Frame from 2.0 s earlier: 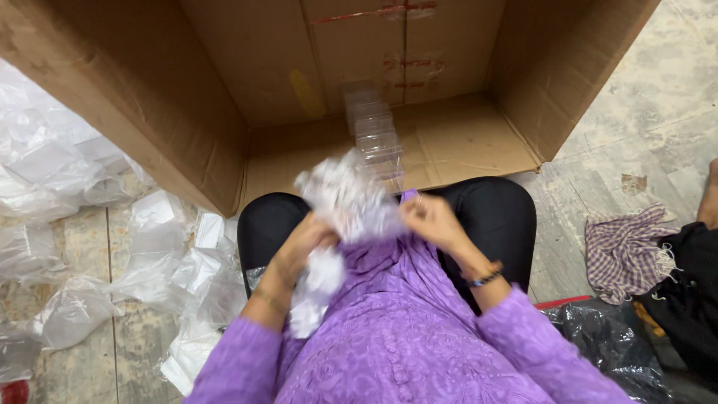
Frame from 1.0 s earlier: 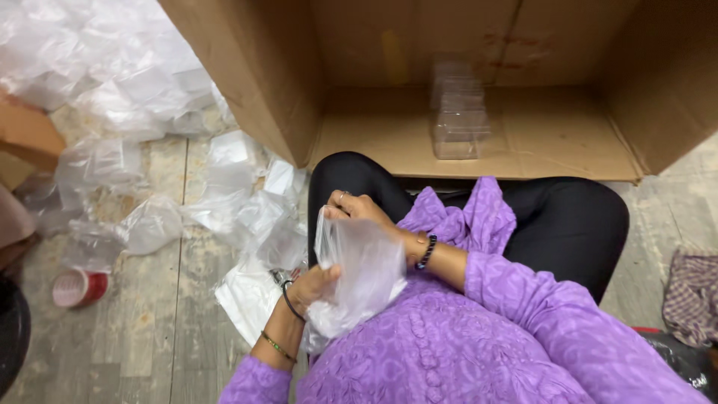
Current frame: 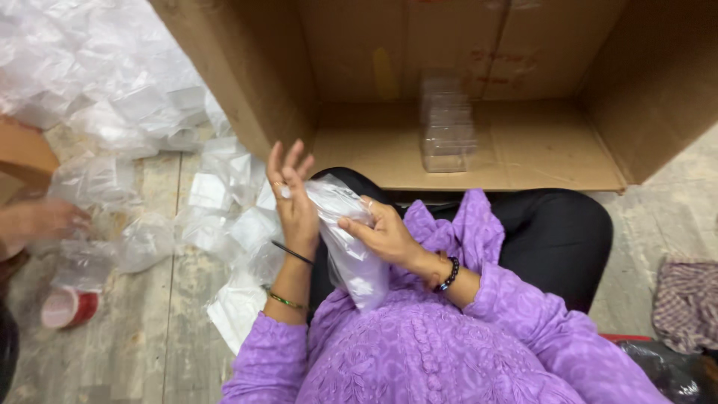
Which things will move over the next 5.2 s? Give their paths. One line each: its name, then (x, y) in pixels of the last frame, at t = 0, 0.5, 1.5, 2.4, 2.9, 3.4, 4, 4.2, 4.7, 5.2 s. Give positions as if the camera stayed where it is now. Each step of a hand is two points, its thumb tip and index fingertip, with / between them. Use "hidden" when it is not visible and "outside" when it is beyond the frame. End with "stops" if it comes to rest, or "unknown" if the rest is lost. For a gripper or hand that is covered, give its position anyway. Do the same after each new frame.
bunch of clear plastic bags: (353, 247) (387, 242) (385, 254) (373, 272) (424, 219) (380, 279) (255, 271) (256, 255) (342, 230) (379, 243)
clear plastic bag: hidden (392, 191) (400, 220) (433, 255) (433, 145) (370, 205) (222, 206) (221, 212) (222, 198) (222, 198)
clear plastic box: (447, 151) (447, 151) (447, 151) (447, 151) (435, 150) (344, 210) (223, 204) (221, 210) (223, 196) (223, 196)
left hand: (288, 169)/(282, 144) (361, 185)/(375, 178) (391, 188)/(385, 174) (395, 239)/(399, 246) (419, 138)/(417, 128) (366, 186)/(384, 192) (208, 218)/(231, 224) (220, 206)/(227, 227) (328, 173)/(345, 166) (401, 179)/(398, 178)
right hand: (339, 224)/(334, 204) (389, 218)/(386, 203) (412, 177)/(410, 180) (469, 214)/(464, 219) (464, 127)/(463, 136) (418, 176)/(406, 167) (414, 171)/(418, 166) (449, 145)/(481, 117) (423, 155)/(445, 121) (421, 187)/(427, 171)

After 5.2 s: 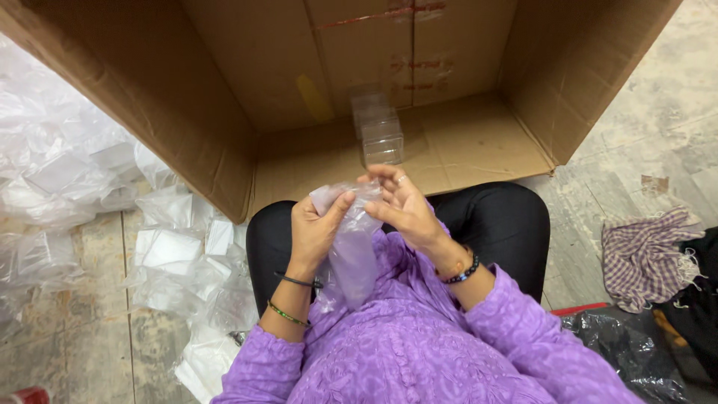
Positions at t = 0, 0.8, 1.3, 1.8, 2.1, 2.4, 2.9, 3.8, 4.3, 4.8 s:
bunch of clear plastic bags: (342, 264) (343, 277) (382, 223) (380, 236) (363, 302) (225, 325) (220, 355) (350, 256) (349, 266) (348, 275)
clear plastic bag: (353, 236) (379, 254) (383, 162) (347, 174) (372, 259) (170, 265) (155, 287) (150, 311) stops
clear plastic box: (384, 147) (384, 147) (383, 157) (340, 177) (372, 261) (175, 260) (152, 284) (150, 293) stops
left hand: (352, 197)/(349, 195) (332, 203)/(340, 204) (360, 135)/(365, 141) (355, 164)/(371, 165) (341, 261)/(358, 249) (143, 289)/(161, 283) (179, 273)/(155, 298) (340, 190)/(338, 181) (350, 189)/(348, 191) (353, 195)/(360, 211)
right hand: (372, 201)/(375, 184) (401, 196)/(399, 192) (396, 127)/(396, 142) (398, 143)/(388, 143) (338, 219)/(340, 221) (385, 143)/(394, 118) (389, 140)/(410, 108) (370, 183)/(372, 174) (376, 188)/(373, 185) (386, 190)/(386, 200)

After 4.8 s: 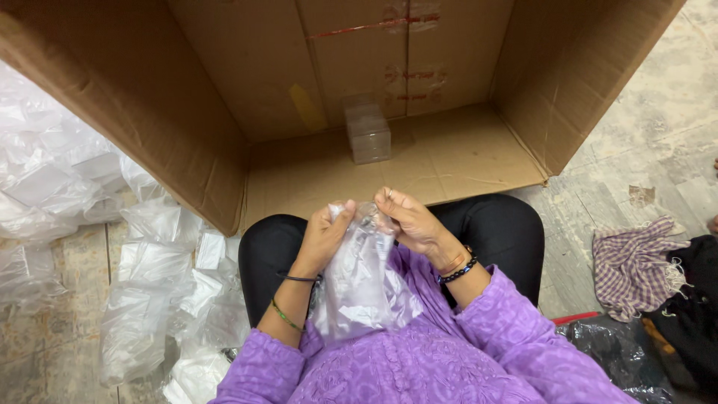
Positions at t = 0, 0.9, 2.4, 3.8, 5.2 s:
bunch of clear plastic bags: (342, 286) (373, 227) hidden (323, 250) (345, 305)
clear plastic bag: (368, 269) (371, 172) (132, 290) (193, 282) (193, 282)
clear plastic box: (371, 144) (369, 161) (131, 285) (191, 276) (191, 276)
clear plastic bag: hidden hidden hidden (344, 224) (368, 260)
clear plastic box: hidden (363, 136) (369, 140) (371, 183) (371, 183)
clear plastic box: hidden (360, 118) (365, 118) (369, 166) (369, 166)
left hand: (347, 205)/(354, 221) (348, 147)/(357, 154) (154, 287)/(107, 295) (292, 167)/(307, 163) (349, 225)/(361, 232)
right hand: (380, 200)/(380, 209) (381, 143)/(383, 146) (352, 142)/(357, 113) (350, 216)/(346, 193) (387, 216)/(382, 220)

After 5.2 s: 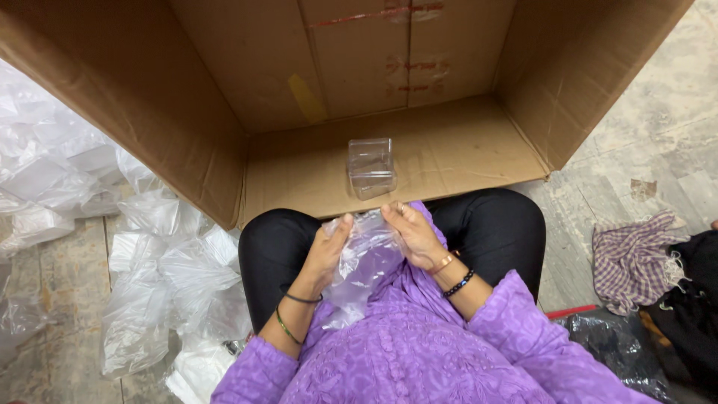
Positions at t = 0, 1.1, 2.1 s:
bunch of clear plastic bags: (346, 297) (309, 266) (291, 340)
clear plastic bag: (368, 252) (365, 258) (285, 277)
clear plastic box: (372, 180) (372, 180) (282, 283)
left hand: (349, 218)/(361, 224) (321, 204)/(322, 203) (253, 254)/(262, 254)
right hand: (387, 208)/(383, 213) (398, 203)/(393, 195) (307, 242)/(309, 242)

